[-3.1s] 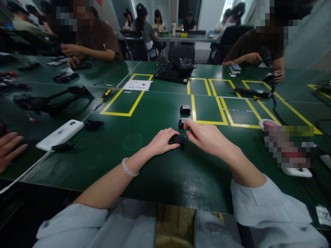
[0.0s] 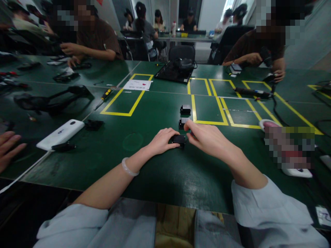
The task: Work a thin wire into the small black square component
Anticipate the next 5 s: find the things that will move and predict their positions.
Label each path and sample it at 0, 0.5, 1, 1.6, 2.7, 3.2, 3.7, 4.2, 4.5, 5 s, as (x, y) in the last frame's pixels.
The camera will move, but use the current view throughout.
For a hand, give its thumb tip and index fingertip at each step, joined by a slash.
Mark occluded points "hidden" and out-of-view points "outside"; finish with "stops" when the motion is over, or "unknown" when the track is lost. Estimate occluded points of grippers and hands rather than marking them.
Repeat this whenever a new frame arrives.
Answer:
right hand: (189, 134)/(186, 131) (190, 134)/(187, 132) (185, 131)/(188, 131) (186, 131)/(190, 131) (186, 131)/(189, 130) (188, 133)/(186, 130) (187, 131)/(190, 131) (187, 129)/(191, 128) (187, 127)/(192, 128) (189, 130)/(187, 127)

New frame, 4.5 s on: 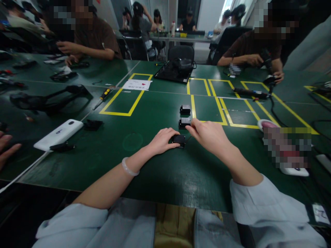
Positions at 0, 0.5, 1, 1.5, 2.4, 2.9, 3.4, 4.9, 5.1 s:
right hand: (187, 127)/(193, 128) (189, 130)/(188, 127) (188, 132)/(187, 130) (186, 131)/(189, 131) (186, 132)/(189, 132) (189, 132)/(189, 131) (190, 133)/(190, 132) (189, 130)/(192, 130) (190, 134)/(188, 131)

